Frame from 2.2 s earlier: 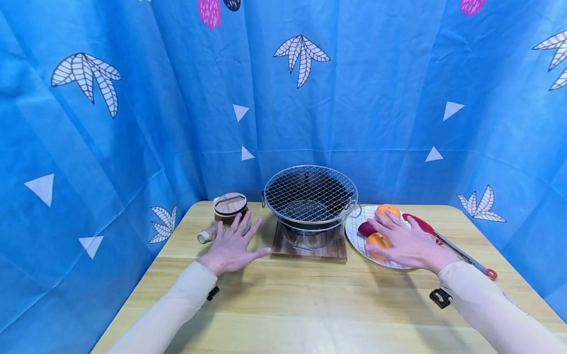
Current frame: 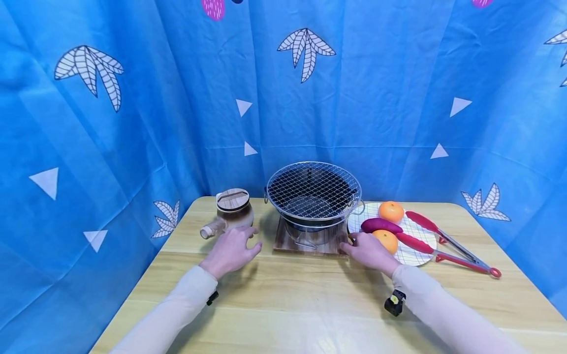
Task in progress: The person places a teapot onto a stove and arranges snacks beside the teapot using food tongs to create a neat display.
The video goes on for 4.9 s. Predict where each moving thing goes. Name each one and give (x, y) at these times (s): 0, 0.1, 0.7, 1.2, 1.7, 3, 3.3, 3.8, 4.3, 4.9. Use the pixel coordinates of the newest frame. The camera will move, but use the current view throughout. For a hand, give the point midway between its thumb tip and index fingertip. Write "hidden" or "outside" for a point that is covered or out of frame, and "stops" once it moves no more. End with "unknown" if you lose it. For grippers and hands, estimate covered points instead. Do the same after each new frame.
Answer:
left hand: (256, 239) (256, 239) (249, 235) (237, 226) (224, 218) (212, 219) (212, 224) stops

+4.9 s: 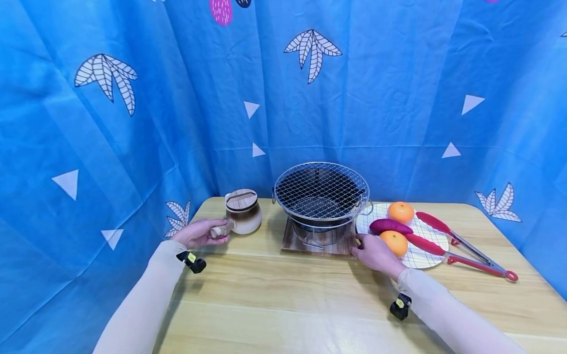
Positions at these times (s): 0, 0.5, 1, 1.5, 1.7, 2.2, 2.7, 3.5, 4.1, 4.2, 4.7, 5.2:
brown and cream ceramic teapot: (243, 211) (242, 211) (242, 212) (242, 210) (241, 209) (242, 206) (242, 197) (247, 178) (259, 164) (261, 161) (271, 152) (286, 151)
left hand: (223, 225) (222, 225) (223, 224) (223, 222) (222, 221) (223, 218) (221, 209) (226, 188) (237, 171) (239, 168) (247, 158) (263, 157)

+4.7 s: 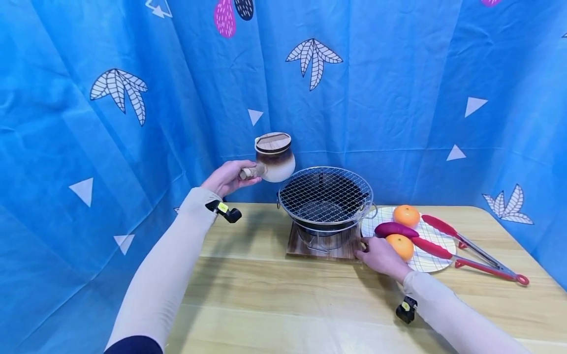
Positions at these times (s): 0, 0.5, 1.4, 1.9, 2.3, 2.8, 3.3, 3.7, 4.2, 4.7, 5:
brown and cream ceramic teapot: (275, 157) (289, 157) (311, 160) stops
left hand: (252, 164) (267, 162) (288, 164) (291, 166) (289, 166) (290, 166) (281, 160) (269, 169) (257, 188) (253, 213) (258, 225)

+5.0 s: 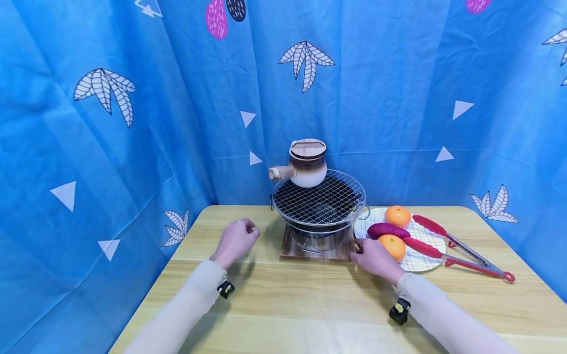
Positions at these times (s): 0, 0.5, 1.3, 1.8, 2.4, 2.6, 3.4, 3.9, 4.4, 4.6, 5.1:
left hand: (252, 229) (263, 241) (278, 248) stops
right hand: (347, 249) (348, 248) (348, 249) (348, 248) (350, 250) (351, 254) (375, 256) (406, 249) (430, 247) (435, 248) (448, 251)

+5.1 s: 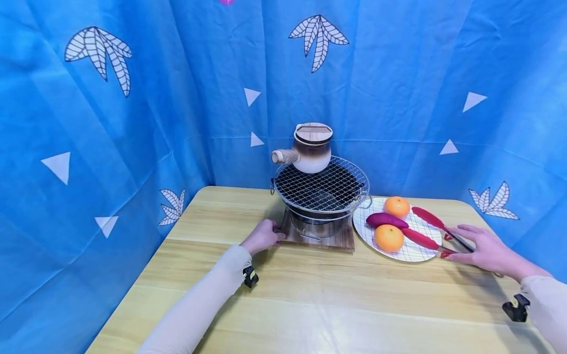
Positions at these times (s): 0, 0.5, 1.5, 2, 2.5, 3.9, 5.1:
right hand: (445, 244) (449, 252) (451, 253) (452, 251) (462, 241) (448, 243) (441, 247)

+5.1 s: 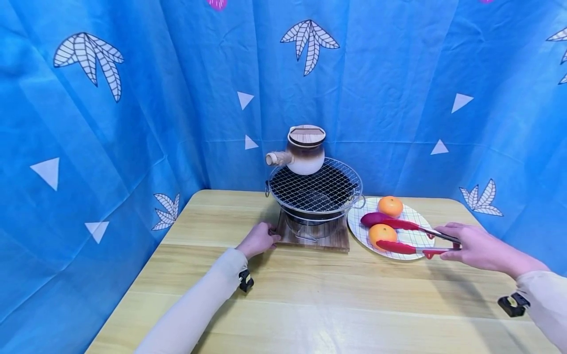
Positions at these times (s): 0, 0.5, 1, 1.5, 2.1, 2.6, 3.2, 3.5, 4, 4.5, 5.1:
red and steel food tongs: (435, 242) (434, 242) (435, 240) (441, 224) (444, 202) (440, 187) (419, 173) (406, 170) (392, 167) (385, 165) (383, 165)
orange mandarin: (383, 237) (382, 237) (382, 235) (384, 219) (386, 198) (382, 182) (365, 170) (355, 167) (344, 165) (338, 164) (336, 167)
right hand: (434, 245) (434, 246) (434, 243) (442, 228) (447, 205) (442, 189) (420, 176) (407, 172) (391, 168) (384, 167) (382, 167)

